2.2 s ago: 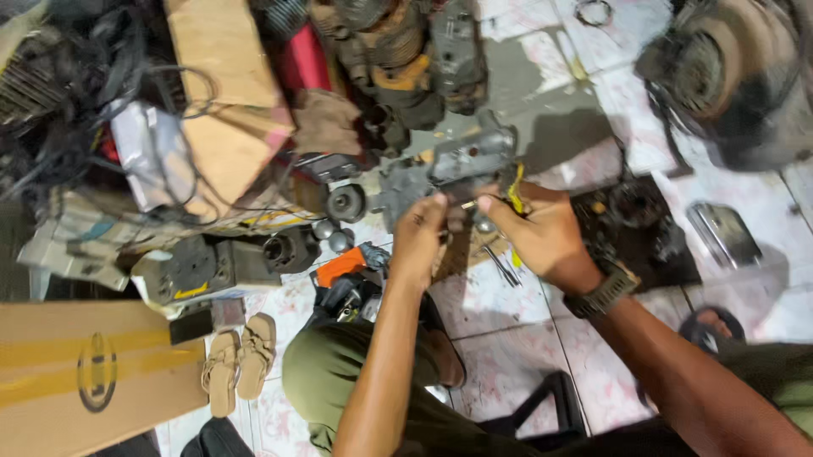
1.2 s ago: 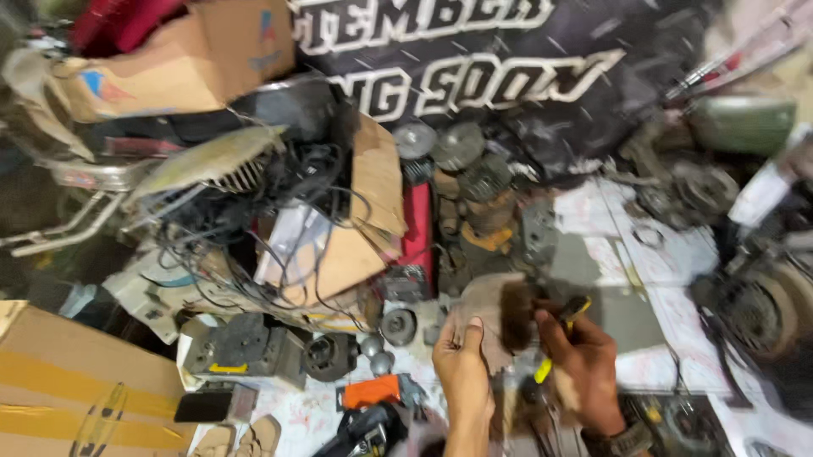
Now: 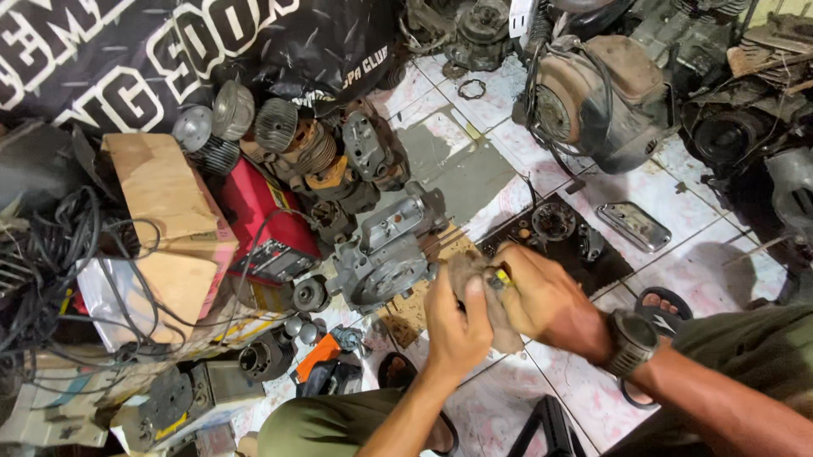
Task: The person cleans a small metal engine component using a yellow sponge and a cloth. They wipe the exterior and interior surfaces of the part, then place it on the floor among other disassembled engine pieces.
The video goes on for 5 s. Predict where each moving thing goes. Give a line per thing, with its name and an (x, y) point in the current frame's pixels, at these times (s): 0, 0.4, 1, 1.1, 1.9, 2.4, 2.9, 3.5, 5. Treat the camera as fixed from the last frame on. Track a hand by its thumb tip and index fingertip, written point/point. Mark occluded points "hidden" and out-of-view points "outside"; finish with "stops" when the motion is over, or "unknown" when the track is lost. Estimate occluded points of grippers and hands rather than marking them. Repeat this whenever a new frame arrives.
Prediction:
brown cloth rag: (480, 289) (480, 265) (493, 275) (488, 268) (498, 258) (486, 255) (478, 269) (491, 276) (495, 303)
yellow-handled wire brush: (499, 277) (504, 268) (534, 256) (550, 243) (548, 245) (546, 250) (520, 273) (515, 276) (511, 287)
small thin brass jet: hidden hidden (498, 262) (503, 259) (504, 259) (496, 274) (484, 271) hidden hidden
left hand: (475, 276)/(482, 277) (485, 278)/(487, 279) (457, 265)/(477, 259) (447, 265)/(466, 271) (476, 282)/(476, 279) (474, 281)/(478, 269) (465, 280)/(465, 255) (482, 291)/(485, 261) (486, 298)/(491, 296)
right hand: (505, 283)/(493, 275) (503, 281)/(495, 274) (512, 260)/(512, 260) (514, 257)/(503, 248) (514, 262)/(497, 256) (507, 278)/(504, 271) (511, 279)/(503, 271) (509, 285)/(504, 274) (507, 292)/(504, 291)

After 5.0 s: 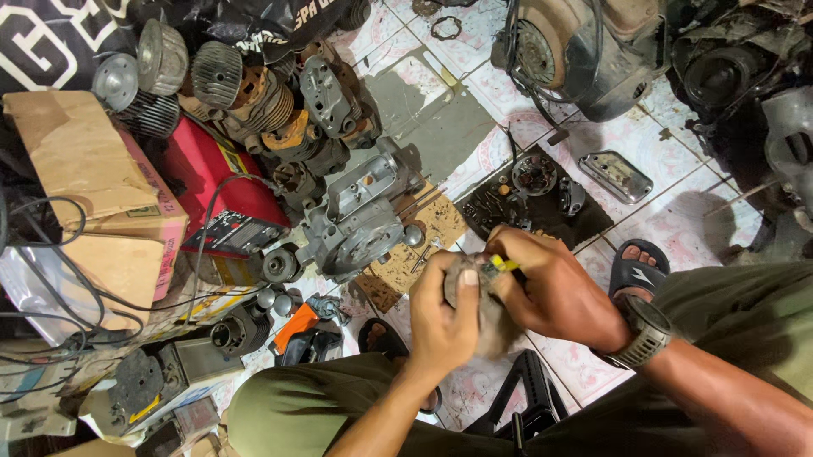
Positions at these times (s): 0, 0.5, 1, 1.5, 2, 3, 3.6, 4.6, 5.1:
brown cloth rag: (486, 305) (473, 306) (468, 285) (481, 317) (488, 280) (457, 266) (470, 304) (473, 312) (470, 302)
yellow-handled wire brush: (500, 265) (494, 276) (504, 249) (493, 279) (511, 237) (502, 246) (493, 285) (502, 298) (515, 299)
left hand: (472, 276)/(477, 273) (454, 268)/(459, 268) (472, 278)/(467, 269) (460, 268)/(466, 270) (468, 272)/(475, 249) (462, 276)/(460, 264) (462, 269)/(469, 268) (452, 267)/(461, 272) (450, 275)/(457, 269)
right hand: (495, 271)/(492, 271) (488, 275)/(482, 270) (485, 266)/(487, 282) (495, 274)/(484, 273) (480, 259)/(499, 296) (490, 270)/(497, 289) (496, 275)/(491, 284) (496, 278)/(472, 281) (483, 278)/(472, 269)

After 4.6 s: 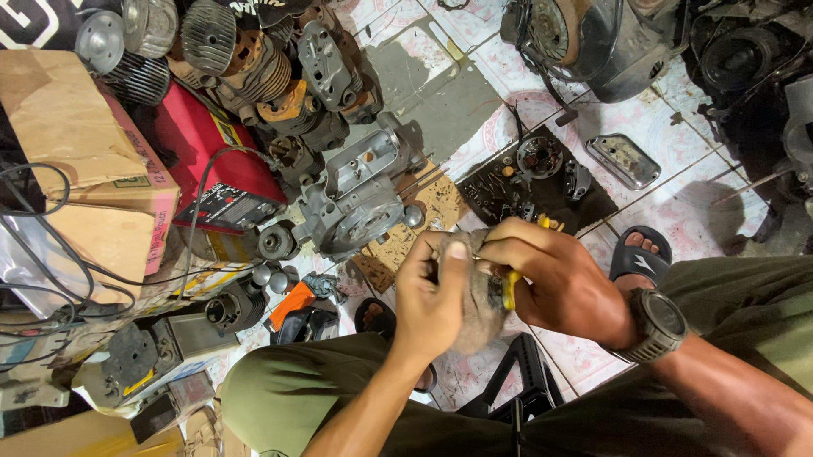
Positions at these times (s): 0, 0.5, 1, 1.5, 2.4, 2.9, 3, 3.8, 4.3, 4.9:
brown cloth rag: (478, 294) (476, 284) (470, 265) (473, 256) (469, 255) (476, 268) (473, 280) (470, 284) (459, 326) (457, 302)
yellow-handled wire brush: (511, 282) (527, 284) (553, 221) (558, 225) (509, 241) (512, 263) (509, 280) (513, 280) (530, 260) (538, 290)
small thin brass jet: (476, 258) (482, 252) (495, 254) (483, 245) hidden hidden hidden hidden hidden (477, 261)
left hand: (458, 247)/(467, 253) (455, 256)/(463, 249) (440, 245)/(450, 236) (440, 247)/(448, 228) (466, 269)/(460, 256) (478, 264)/(475, 249) (468, 266)/(473, 254) (471, 263)/(478, 257) (470, 259)/(480, 263) (435, 262)/(453, 269)
right hand: (505, 260)/(480, 263) (494, 260)/(482, 250) (506, 243)/(492, 226) (497, 247)/(486, 228) (486, 263)/(488, 282) (501, 262)/(498, 273) (503, 263)/(490, 269) (518, 263)/(504, 271) (500, 281)/(489, 278) (492, 263)/(481, 254)

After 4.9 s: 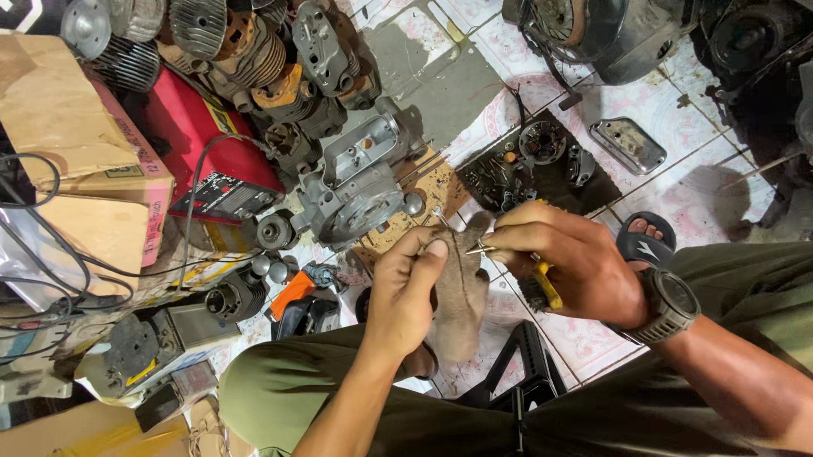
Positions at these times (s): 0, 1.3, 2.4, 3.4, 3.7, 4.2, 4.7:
brown cloth rag: (459, 292) (394, 201) (361, 182) stops
yellow-handled wire brush: (544, 279) (480, 221) (582, 170) (588, 147) (582, 177) (514, 268) (502, 285)
small thin brass jet: (480, 250) (449, 213) hidden hidden (540, 187) (489, 262) hidden
grey metal carburetor body: (516, 190) (516, 190) (516, 190) (530, 178) (504, 210) (470, 279) (468, 285)
left hand: (436, 251)/(455, 259) (348, 203)/(354, 190) (521, 228)/(503, 209) (535, 216)/(509, 177) (498, 254)/(471, 191) (484, 310)/(453, 243) (488, 316)/(460, 247)
right hand: (496, 252)/(484, 243) (460, 218)/(463, 216) (572, 190)/(577, 204) (566, 167)/(583, 178) (547, 197)/(546, 190) (497, 268)/(490, 262) (491, 279)/(481, 271)

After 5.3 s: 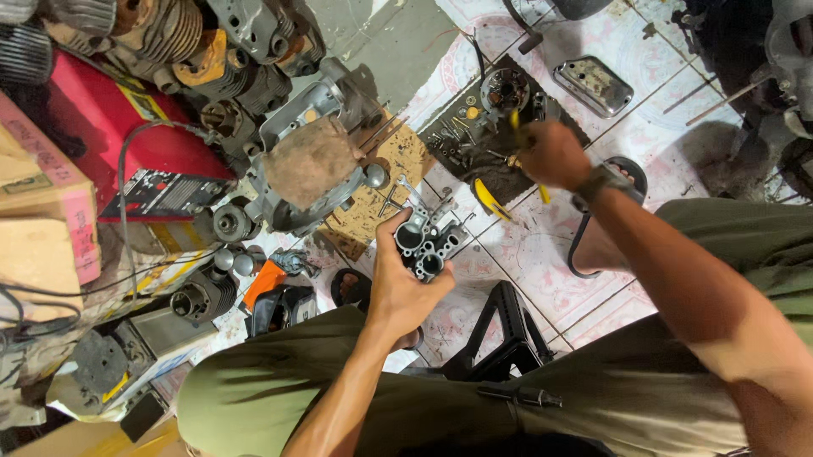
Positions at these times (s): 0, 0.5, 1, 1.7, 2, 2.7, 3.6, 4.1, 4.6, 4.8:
yellow-handled wire brush: (528, 155) (494, 172) (461, 187) stops
grey metal carburetor body: (428, 244) (422, 233) (434, 228) (416, 261) (409, 268) (414, 272) (415, 289) stops
screwdriver with tan wooden handle: (517, 162) (517, 162) (512, 157) (423, 185) (411, 252) (405, 275) (380, 298) (382, 307) stops
left hand: (446, 266)/(409, 215) (444, 257)/(404, 212) (453, 254)/(419, 208) (434, 287)/(402, 223) (429, 299)/(394, 230) (436, 300)/(402, 230) (443, 306)/(414, 237) stops
right hand: (526, 152)/(518, 150) (511, 183)/(507, 181) (519, 177)/(526, 164) (480, 189)/(460, 164) (475, 243)/(450, 231) (463, 263)/(442, 255) (440, 307)/(424, 278) (449, 306)/(435, 289) (445, 329)/(430, 294) (439, 321)/(434, 292)

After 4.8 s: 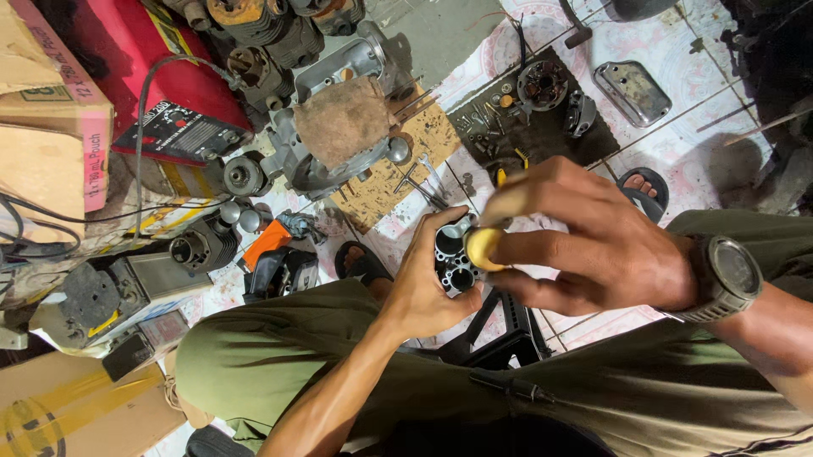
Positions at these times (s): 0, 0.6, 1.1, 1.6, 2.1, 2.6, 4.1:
right hand: (491, 285)/(496, 253) (509, 277)/(492, 261) (518, 266)/(495, 251) (494, 283)/(488, 253) (507, 271)/(478, 244) (486, 276)/(488, 242) (498, 271)/(482, 241)

